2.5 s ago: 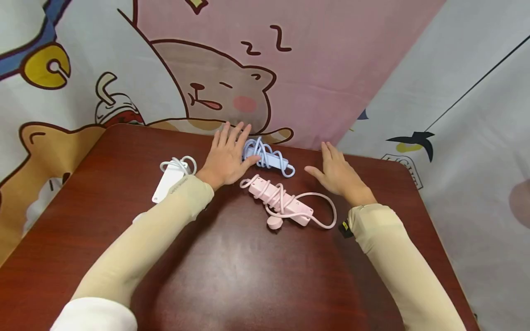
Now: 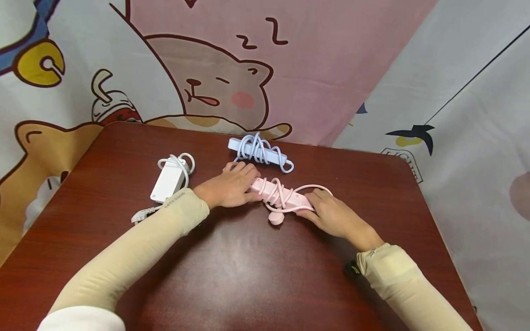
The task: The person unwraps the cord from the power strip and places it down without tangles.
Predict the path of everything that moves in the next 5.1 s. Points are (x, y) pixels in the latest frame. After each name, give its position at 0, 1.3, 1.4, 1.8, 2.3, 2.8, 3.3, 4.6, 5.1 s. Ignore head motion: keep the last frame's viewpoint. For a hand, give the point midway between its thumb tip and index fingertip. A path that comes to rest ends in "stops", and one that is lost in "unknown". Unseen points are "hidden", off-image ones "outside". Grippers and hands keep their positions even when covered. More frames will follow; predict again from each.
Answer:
pink power strip with cord: (280, 195) (280, 193) (280, 192) (280, 185) (279, 177) (280, 165) (280, 153) (278, 146) (278, 145)
left hand: (265, 187) (261, 189) (262, 189) (261, 184) (260, 175) (258, 163) (256, 150) (254, 141) (253, 140)
right hand: (306, 208) (308, 200) (308, 199) (312, 192) (314, 181) (316, 168) (316, 158) (317, 146) (317, 147)

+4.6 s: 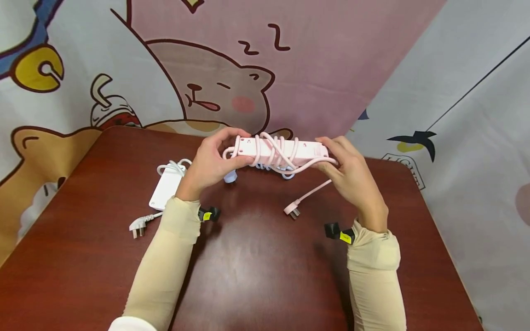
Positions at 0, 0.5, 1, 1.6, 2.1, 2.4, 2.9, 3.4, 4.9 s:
pink power strip with cord: (281, 152) (281, 151) (277, 150) (272, 146) (270, 144) (269, 144) (269, 145) (269, 148) (273, 155)
left hand: (256, 146) (255, 146) (250, 144) (246, 141) (243, 139) (242, 138) (241, 138) (241, 139) (248, 144)
right hand: (320, 153) (319, 153) (320, 155) (327, 163) (318, 171) (316, 174) (319, 171) (326, 164) (343, 145)

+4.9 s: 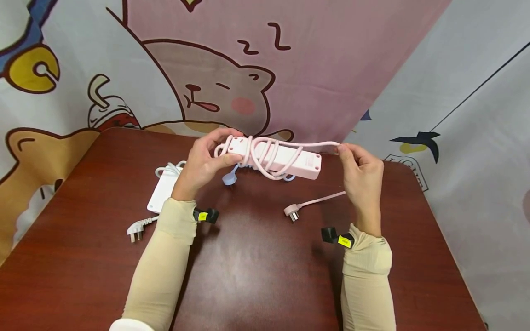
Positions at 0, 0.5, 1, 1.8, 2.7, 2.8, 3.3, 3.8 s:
pink power strip with cord: (273, 157) (273, 157) (272, 157) (270, 153) (265, 146) (264, 146) (261, 142) (257, 140)
left hand: (247, 146) (247, 146) (247, 146) (245, 142) (238, 138) (237, 137) (233, 135) (229, 134)
right hand: (345, 147) (348, 145) (351, 144) (350, 150) (342, 159) (341, 160) (341, 167) (339, 170)

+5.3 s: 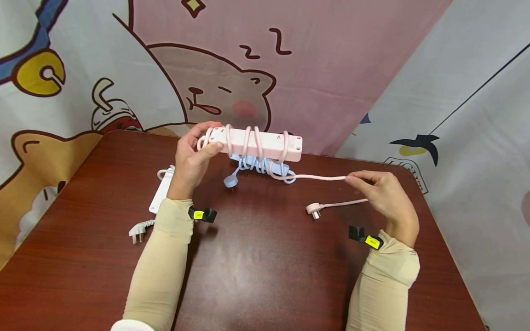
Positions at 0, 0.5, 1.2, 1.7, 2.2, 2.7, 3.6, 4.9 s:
pink power strip with cord: (254, 143) (256, 145) (255, 145) (255, 145) (254, 145) (253, 147) (251, 154) (242, 147)
left hand: (226, 136) (227, 136) (227, 136) (226, 136) (225, 136) (224, 137) (222, 143) (212, 137)
right hand: (353, 179) (348, 194) (340, 202) (306, 177) (279, 183) (284, 185) (296, 175) (318, 170)

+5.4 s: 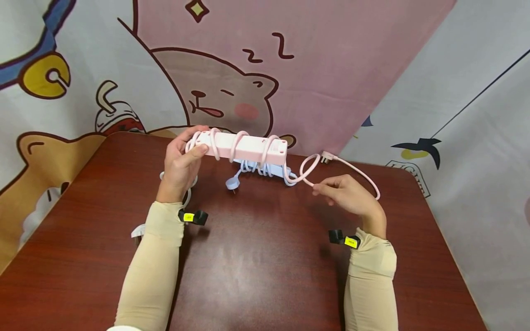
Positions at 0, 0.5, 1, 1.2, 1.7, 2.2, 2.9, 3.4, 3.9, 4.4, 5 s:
pink power strip with cord: (242, 147) (247, 152) (261, 162) (265, 167) (264, 172) (258, 165) (250, 150) (247, 146) (249, 150) (253, 157) (254, 157)
left hand: (212, 137) (218, 141) (234, 149) (239, 152) (241, 153) (232, 149) (222, 139) (219, 137) (221, 139) (225, 142) (229, 145)
right hand: (320, 192) (318, 184) (316, 155) (305, 157) (297, 175) (305, 168) (304, 171) (303, 174) (313, 169) (323, 160) (339, 154)

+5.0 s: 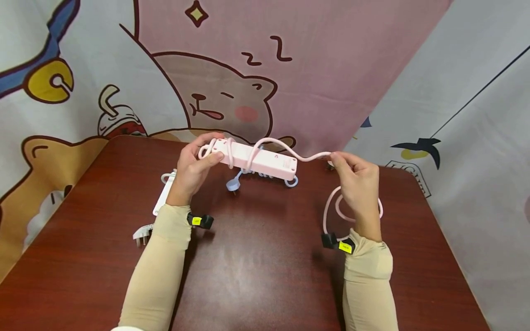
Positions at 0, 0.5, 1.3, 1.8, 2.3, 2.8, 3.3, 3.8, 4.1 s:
pink power strip with cord: (253, 158) (250, 154) (246, 143) (244, 141) (246, 144) (251, 153) (253, 157) (251, 158) (249, 154)
left hand: (229, 146) (227, 143) (221, 137) (218, 135) (220, 137) (224, 143) stops
right hand: (338, 155) (341, 158) (330, 179) (322, 188) (325, 179) (333, 168) (344, 160) (359, 155) (363, 158)

